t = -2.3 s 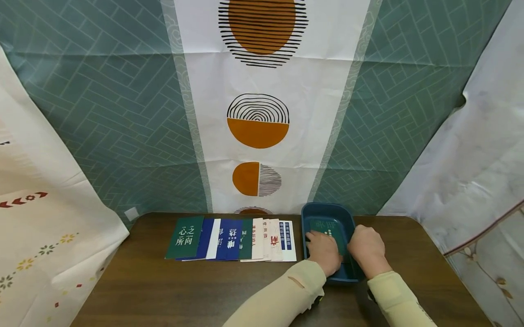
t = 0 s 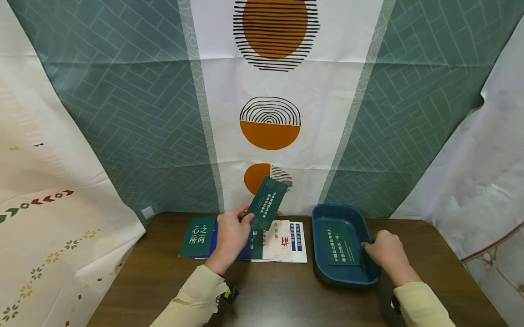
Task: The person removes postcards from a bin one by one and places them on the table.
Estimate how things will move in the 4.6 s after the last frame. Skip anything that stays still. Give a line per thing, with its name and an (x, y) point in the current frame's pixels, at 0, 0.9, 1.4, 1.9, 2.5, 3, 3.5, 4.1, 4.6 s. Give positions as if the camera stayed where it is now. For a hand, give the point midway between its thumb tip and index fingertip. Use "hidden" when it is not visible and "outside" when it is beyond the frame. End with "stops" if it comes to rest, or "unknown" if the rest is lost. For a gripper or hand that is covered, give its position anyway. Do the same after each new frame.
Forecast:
dark green postcard with two lines of white text: (267, 203) (208, 202) (194, 213) (191, 230) (190, 236) stops
left hand: (250, 209) (191, 211) (176, 220) (172, 234) (172, 243) (178, 235) (245, 208) (334, 235) (344, 249)

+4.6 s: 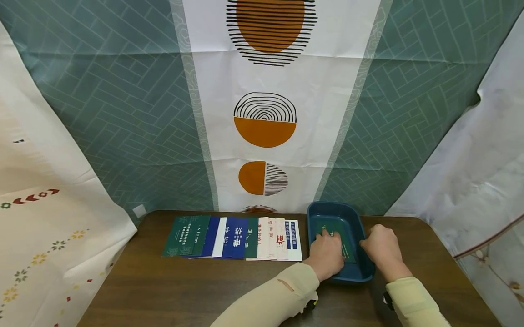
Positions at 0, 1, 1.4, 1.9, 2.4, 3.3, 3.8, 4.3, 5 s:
dark green postcard with white text: (337, 243) (335, 245) (334, 246) (341, 251) (341, 246) (316, 223) (272, 204) (223, 205) (167, 217)
left hand: (339, 247) (338, 246) (328, 242) (330, 251) (333, 246) (307, 220) (263, 204) (213, 204) (153, 217)

